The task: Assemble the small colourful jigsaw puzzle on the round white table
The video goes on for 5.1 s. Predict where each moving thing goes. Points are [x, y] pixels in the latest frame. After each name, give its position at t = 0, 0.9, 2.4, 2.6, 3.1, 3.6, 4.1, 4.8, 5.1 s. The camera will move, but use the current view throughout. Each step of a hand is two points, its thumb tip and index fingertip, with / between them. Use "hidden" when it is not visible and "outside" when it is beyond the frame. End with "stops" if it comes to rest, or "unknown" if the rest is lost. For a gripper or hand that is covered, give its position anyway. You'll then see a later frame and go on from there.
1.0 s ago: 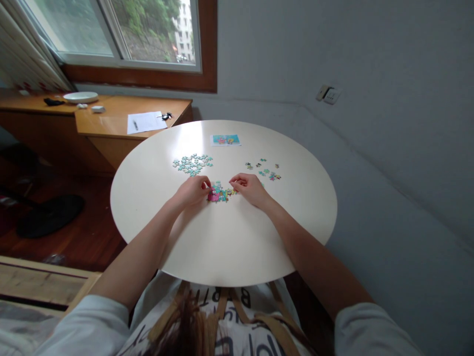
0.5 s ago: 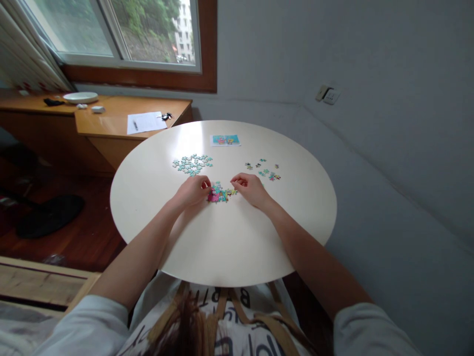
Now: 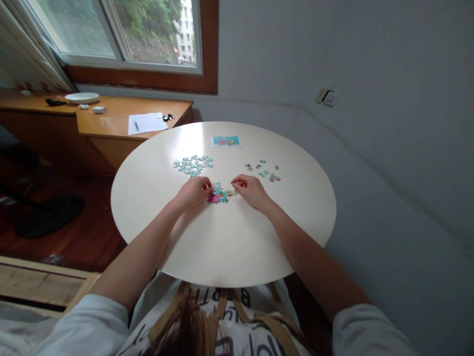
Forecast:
right hand: [233, 185]/[231, 186] [234, 186]/[231, 186] [233, 192]/[229, 189] [233, 191]/[229, 189] [236, 191]/[226, 195] [236, 192]/[226, 198] [235, 193]/[223, 197] [236, 191]/[227, 196] [237, 191]/[229, 197]

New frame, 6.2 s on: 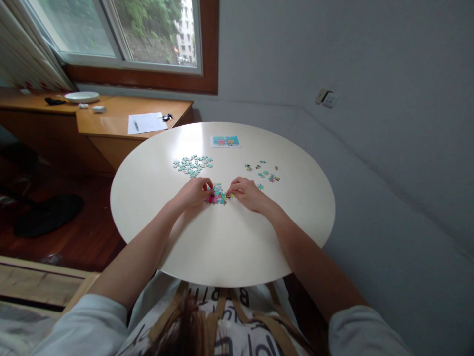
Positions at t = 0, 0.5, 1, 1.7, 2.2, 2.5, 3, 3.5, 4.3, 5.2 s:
right hand: [235, 191]/[225, 197] [237, 190]/[229, 197] [240, 189]/[234, 197] [234, 191]/[224, 195] [238, 189]/[231, 197] [238, 189]/[231, 197] [241, 188]/[234, 196] [242, 188]/[235, 196] [266, 175]/[258, 174] [262, 189]/[261, 187]

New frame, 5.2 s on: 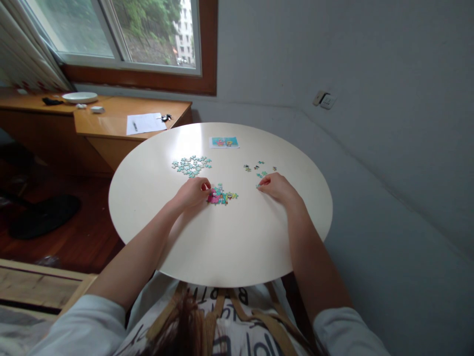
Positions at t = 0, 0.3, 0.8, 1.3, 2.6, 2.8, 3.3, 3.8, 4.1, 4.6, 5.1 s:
turquoise jigsaw piece: [258, 187] [258, 187] [256, 186] [251, 187] [235, 185] [233, 186] [227, 186] [224, 189] stops
right hand: [261, 190]/[259, 187] [260, 189]/[258, 186] [258, 190]/[256, 186] [252, 191]/[250, 188] [238, 186]/[232, 184] [236, 187]/[232, 184] [231, 187]/[226, 182] [228, 187]/[224, 187] stops

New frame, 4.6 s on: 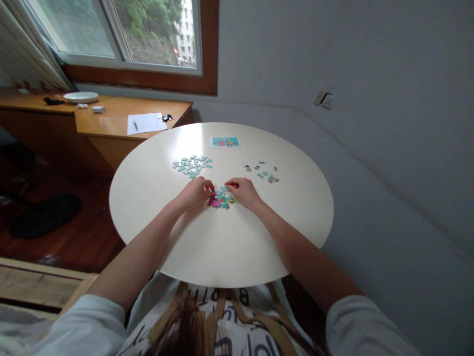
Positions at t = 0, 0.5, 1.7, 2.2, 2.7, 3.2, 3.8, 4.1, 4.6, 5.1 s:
right hand: [227, 187]/[223, 187] [227, 187]/[223, 188] [254, 173]/[250, 172] [281, 170]/[280, 161] [285, 172]/[281, 166] [272, 174]/[269, 171] [260, 177]/[261, 175] stops

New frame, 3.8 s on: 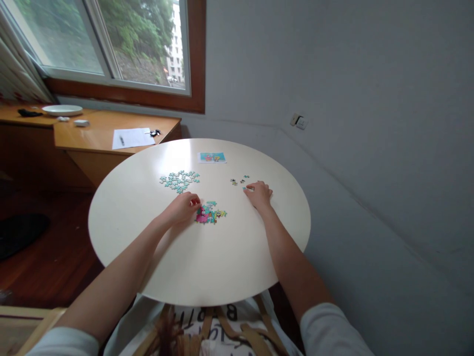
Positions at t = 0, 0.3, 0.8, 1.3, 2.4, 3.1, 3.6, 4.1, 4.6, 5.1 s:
turquoise jigsaw piece: [245, 189] [245, 189] [245, 189] [246, 189] [223, 181] [211, 191] stops
left hand: [200, 204]/[199, 207] [200, 204]/[199, 207] [200, 204]/[199, 207] [200, 204]/[200, 207] [195, 182]/[196, 184] [210, 191]/[207, 196] [209, 190]/[205, 196] [210, 189]/[206, 195] [211, 191]/[208, 195] [211, 194]/[208, 195]
right hand: [246, 190]/[246, 188] [247, 190]/[246, 190] [247, 190]/[249, 191] [246, 190]/[248, 191] [223, 181]/[226, 182] [212, 191]/[211, 189] stops

